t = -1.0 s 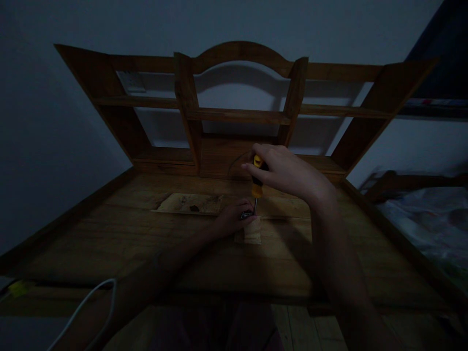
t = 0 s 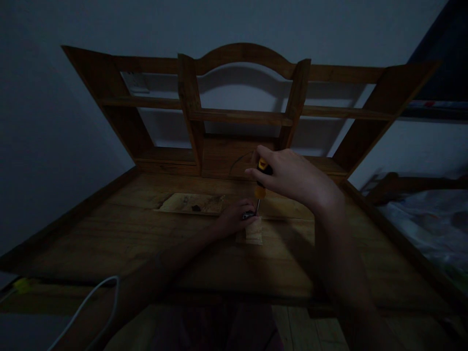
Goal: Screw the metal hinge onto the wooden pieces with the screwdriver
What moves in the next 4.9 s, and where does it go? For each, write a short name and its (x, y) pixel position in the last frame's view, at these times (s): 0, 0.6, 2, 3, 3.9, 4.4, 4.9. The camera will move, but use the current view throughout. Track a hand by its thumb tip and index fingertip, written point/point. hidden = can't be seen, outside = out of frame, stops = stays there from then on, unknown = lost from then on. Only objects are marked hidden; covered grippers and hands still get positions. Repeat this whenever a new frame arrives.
right hand: (252, 172)/(258, 165) (252, 172)/(253, 162) (255, 171)/(256, 163) (253, 167)/(251, 165) (252, 172)/(248, 163) (254, 168)/(256, 163) (254, 171)/(257, 167)

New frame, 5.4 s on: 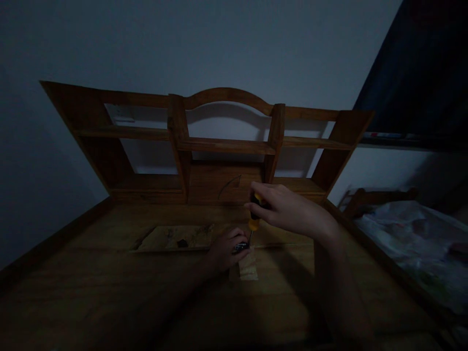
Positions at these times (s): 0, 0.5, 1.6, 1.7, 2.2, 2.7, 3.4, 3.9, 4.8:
left hand: (249, 250)/(249, 247) (250, 251)/(248, 248) (243, 246)/(251, 245) (243, 247)/(251, 246) (243, 246)/(250, 246) (243, 244)/(246, 249) (239, 241)/(246, 246) stops
right hand: (249, 206)/(254, 204) (239, 206)/(249, 206) (246, 201)/(248, 202) (245, 198)/(250, 198) (245, 202)/(253, 200) (243, 204)/(250, 199) (246, 205)/(244, 198) (248, 204)/(245, 196) (250, 204)/(251, 199)

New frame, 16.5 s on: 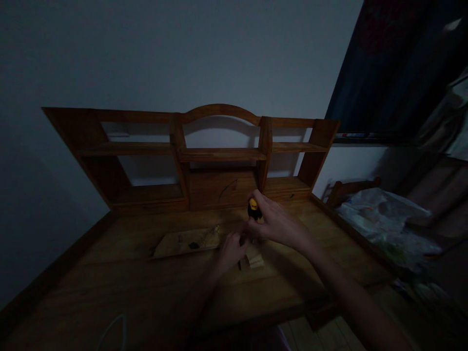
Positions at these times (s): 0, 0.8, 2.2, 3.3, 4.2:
right hand: (252, 219)/(250, 207) (255, 213)/(253, 189) (252, 208)/(251, 192) (258, 209)/(256, 194) (264, 209)/(258, 194)

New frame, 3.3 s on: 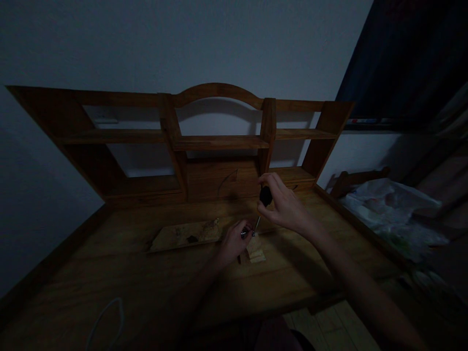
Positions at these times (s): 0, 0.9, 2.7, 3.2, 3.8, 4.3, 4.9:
yellow and black screwdriver: (263, 205) (265, 206) hidden (106, 277) (146, 271) (264, 267) (371, 266)
right hand: (260, 202)/(257, 186) (266, 202)/(260, 187) (269, 260)/(265, 253) (276, 256)/(271, 253) (270, 258)/(267, 255) (270, 288)/(264, 279) (362, 266)/(382, 266)

